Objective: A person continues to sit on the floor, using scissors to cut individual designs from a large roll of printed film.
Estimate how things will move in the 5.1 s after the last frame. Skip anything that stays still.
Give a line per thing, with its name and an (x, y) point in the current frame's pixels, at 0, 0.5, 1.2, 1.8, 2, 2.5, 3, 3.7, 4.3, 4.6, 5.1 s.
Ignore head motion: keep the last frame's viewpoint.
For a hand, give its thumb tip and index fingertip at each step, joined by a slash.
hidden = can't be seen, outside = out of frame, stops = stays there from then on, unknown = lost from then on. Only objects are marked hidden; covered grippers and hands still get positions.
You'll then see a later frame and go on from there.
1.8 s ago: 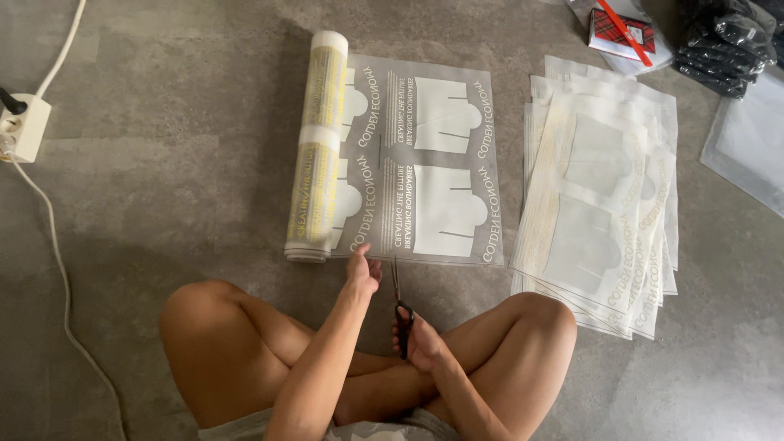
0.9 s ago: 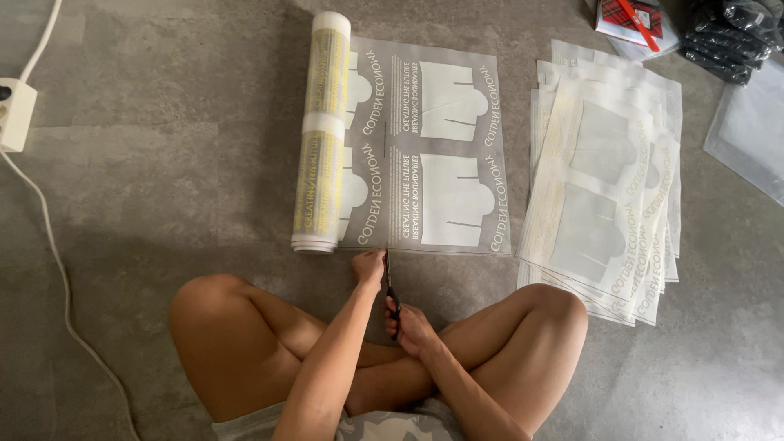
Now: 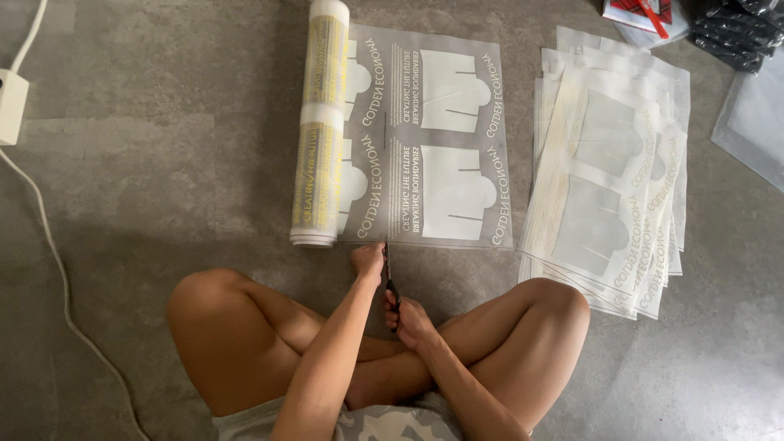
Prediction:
black-handled scissors: (390, 284) (390, 285) (390, 273) (393, 244) (392, 236) (392, 223) (392, 222) (388, 217) (389, 190) (389, 176) (389, 157)
left hand: (382, 246)/(384, 249) (382, 248)/(385, 252) (381, 249)/(383, 253) (382, 249)/(386, 255) (381, 252)/(386, 257) (381, 254)/(386, 261) (395, 268)/(386, 234) (403, 273)/(392, 240) (402, 265)/(394, 237) stops
right hand: (387, 290)/(386, 301) (387, 290)/(387, 300) (387, 276)/(387, 288) (389, 248)/(390, 259) (389, 240)/(389, 251) (386, 225)/(386, 236) (388, 221)/(386, 233) (384, 224)/(382, 237) (386, 200)/(385, 206) (386, 185)/(385, 191) (385, 169)/(386, 172)

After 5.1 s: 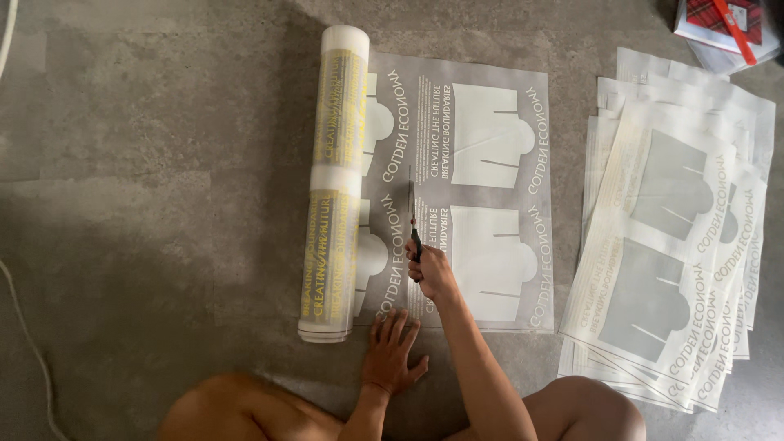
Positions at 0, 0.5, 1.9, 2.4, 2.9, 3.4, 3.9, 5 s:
black-handled scissors: (414, 232) (414, 202) (415, 100) (427, 104) (515, 270) (522, 282) (574, 260) (770, 426)
printed film sheet with two designs: (483, 196) (483, 196) (483, 196) (483, 196) (483, 196) (485, 198) (503, 207) (711, 337)
left hand: (425, 357)/(418, 321) (425, 357)/(417, 320) (424, 354)/(416, 320) (423, 357)/(417, 320) (426, 359)/(420, 324) (376, 359)/(378, 343) (374, 376)/(371, 356) (576, 343)/(569, 322)
right hand: (409, 245)/(411, 251) (411, 223)/(412, 223) (412, 117)/(406, 111) (427, 115)/(417, 119) (503, 285)/(507, 292) (497, 300)/(534, 303) (560, 282)/(576, 283) (738, 408)/(730, 412)

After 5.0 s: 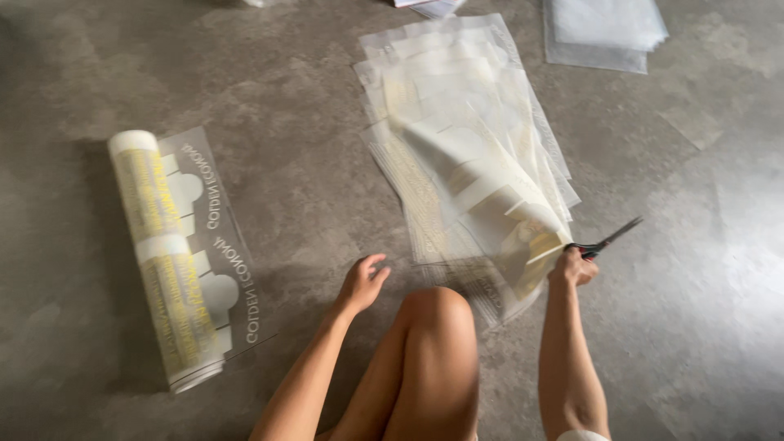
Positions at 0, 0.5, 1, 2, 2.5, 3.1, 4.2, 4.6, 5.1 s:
black-handled scissors: (599, 246) (576, 249) (539, 245) (526, 208) (272, 346) (316, 352) (316, 382) stops
roll of printed film: (164, 257) (164, 257) (164, 252) (152, 262) (171, 275) stops
printed film sheet with two designs: (478, 206) (478, 185) (472, 181) (419, 219) stops
left hand: (389, 270)/(384, 257) (467, 278)/(459, 266) (211, 315)/(203, 300) (179, 360)/(127, 336) (196, 376)/(152, 359) (228, 386)/(216, 376) (309, 332)/(312, 339) (313, 336)/(320, 342) (314, 336)/(322, 346)
right hand: (573, 247)/(573, 254) (549, 262)/(564, 270) (534, 259)/(543, 259) (506, 223)/(509, 226) (288, 360)/(286, 346) (321, 355)/(315, 373) (313, 387)/(317, 402) stops

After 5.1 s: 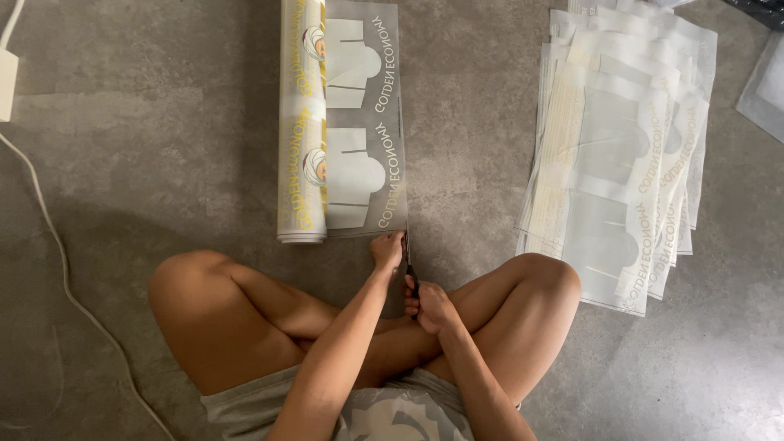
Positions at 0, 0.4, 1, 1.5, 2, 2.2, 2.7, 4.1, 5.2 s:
black-handled scissors: (409, 269) (410, 270) (408, 261) (407, 244) (408, 228) (406, 222) (404, 199) (397, 137) (395, 79)
right hand: (408, 276)/(410, 288) (407, 275)/(409, 287) (406, 269)/(408, 280) (405, 249)/(407, 261) (403, 234)/(404, 243) (402, 227)/(403, 237) (401, 206)/(402, 216) (393, 143)/(391, 152) (395, 95)/(392, 91)

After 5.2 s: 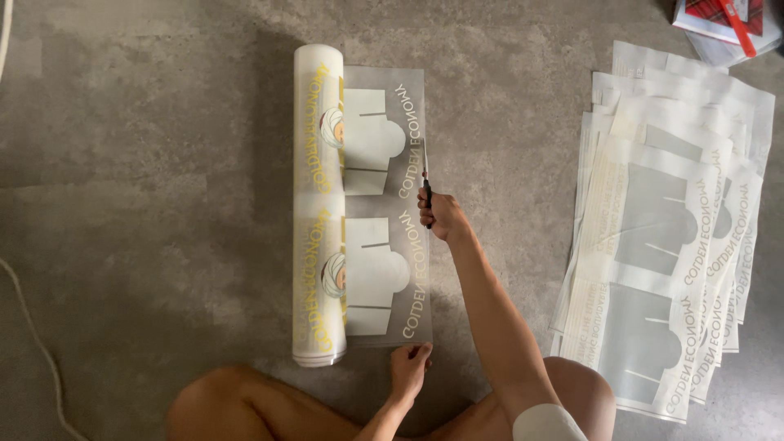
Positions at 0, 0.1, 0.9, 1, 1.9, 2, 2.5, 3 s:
black-handled scissors: (426, 183) (426, 175) (425, 116) (425, 112) (448, 178) (449, 200) (472, 246) (598, 266)
thin strip of clear film: hidden hidden (431, 212) (431, 212) (431, 212) (431, 212) (454, 259) (527, 307)
left hand: (428, 343)/(432, 361) (429, 343)/(432, 359) (427, 344)/(430, 359) (427, 345)/(430, 356) (428, 345)/(430, 358) (432, 342)/(432, 356) (402, 376)/(401, 370) (464, 365)/(463, 343)
right hand: (425, 199)/(423, 198) (423, 191)/(423, 190) (418, 126)/(423, 130) (419, 118)/(420, 125) (442, 196)/(454, 185) (436, 221)/(457, 204) (477, 262)/(477, 249) (572, 278)/(582, 283)

